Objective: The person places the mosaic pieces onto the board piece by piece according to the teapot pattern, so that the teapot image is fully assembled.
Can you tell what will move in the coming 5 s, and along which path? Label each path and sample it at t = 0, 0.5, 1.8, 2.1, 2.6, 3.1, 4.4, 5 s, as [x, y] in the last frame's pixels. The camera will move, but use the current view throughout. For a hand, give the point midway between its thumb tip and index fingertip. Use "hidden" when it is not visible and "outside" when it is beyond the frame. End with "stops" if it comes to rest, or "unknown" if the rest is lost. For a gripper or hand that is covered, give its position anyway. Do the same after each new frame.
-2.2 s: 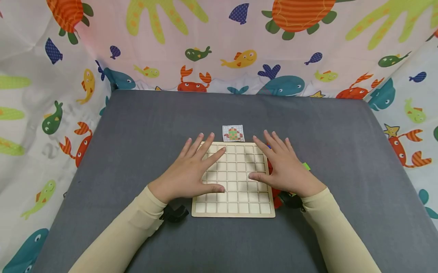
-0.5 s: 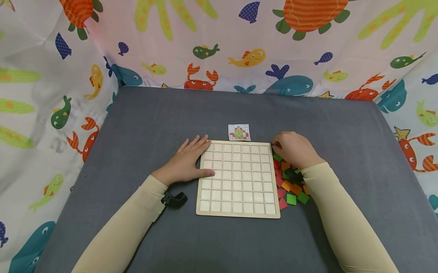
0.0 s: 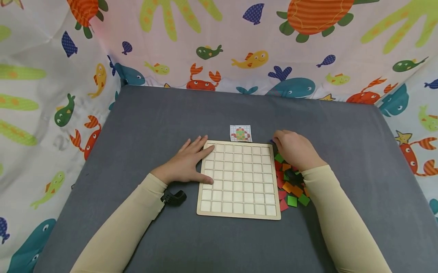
blue semicircle tile: [272, 141] [249, 145] [239, 151] stops
orange square tile: hidden hidden [284, 151] [284, 151] [284, 150] [283, 149] [258, 148] [240, 156]
right hand: [274, 142] [250, 146] [240, 152] [244, 149] [267, 147] [281, 149] [261, 149] [244, 157]

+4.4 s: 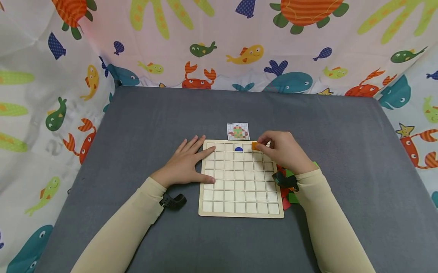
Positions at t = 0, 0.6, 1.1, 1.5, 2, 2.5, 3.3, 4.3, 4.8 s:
orange square tile: [255, 146] [237, 155] stops
red quarter-circle tile: [276, 138] [276, 138] [276, 138] [276, 138] [276, 138] [276, 139] [265, 144] [247, 156] [247, 155]
right hand: [258, 147] [241, 155] [241, 157] [254, 145] [277, 137] [277, 141] [265, 144] [247, 157] [249, 154]

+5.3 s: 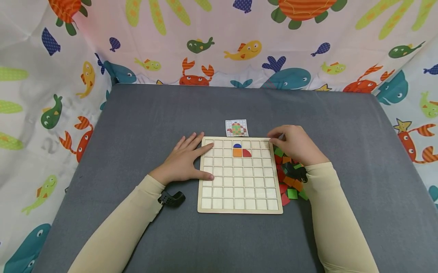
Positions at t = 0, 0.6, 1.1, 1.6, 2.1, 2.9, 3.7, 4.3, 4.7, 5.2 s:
red quarter-circle tile: [291, 141] [290, 141] [287, 137] [255, 138] [230, 149] [228, 153] stops
right hand: [269, 139] [287, 141] [285, 139] [256, 138] [232, 149] [229, 152] [235, 152] [267, 145] [277, 151] [279, 150]

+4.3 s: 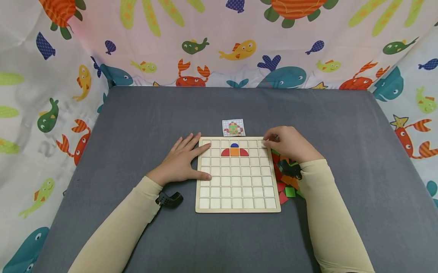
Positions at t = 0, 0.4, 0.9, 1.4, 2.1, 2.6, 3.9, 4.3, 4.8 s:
green square tile: [275, 152] [275, 150] [276, 148] [269, 147] [244, 159] stops
right hand: [264, 144] [273, 150] [275, 149] [272, 148] [248, 159] [245, 161] [279, 146] [284, 150] [280, 146]

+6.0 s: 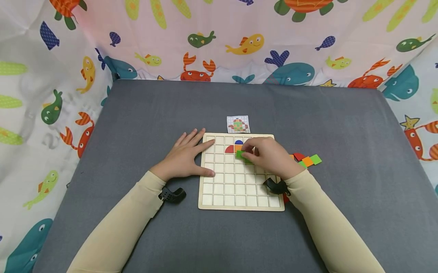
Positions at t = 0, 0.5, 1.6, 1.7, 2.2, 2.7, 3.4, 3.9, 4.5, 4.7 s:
green square tile: [291, 166] [291, 166] [291, 166] [291, 166] [291, 166] [291, 167] [288, 167] [274, 159] [239, 153] [234, 151]
right hand: [243, 155] [242, 158] [265, 149] [270, 149] [284, 156] [289, 168] [288, 167] [276, 160] [243, 153] [236, 152]

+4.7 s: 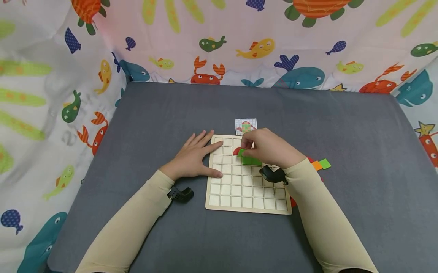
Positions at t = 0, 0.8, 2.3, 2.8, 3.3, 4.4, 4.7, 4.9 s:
orange square tile: [297, 160] [297, 160] hidden hidden [296, 159] [263, 163] [257, 168] [257, 170]
right hand: [244, 154] [237, 159] [266, 158] [289, 156] [294, 160] [267, 165] [262, 169] [261, 171]

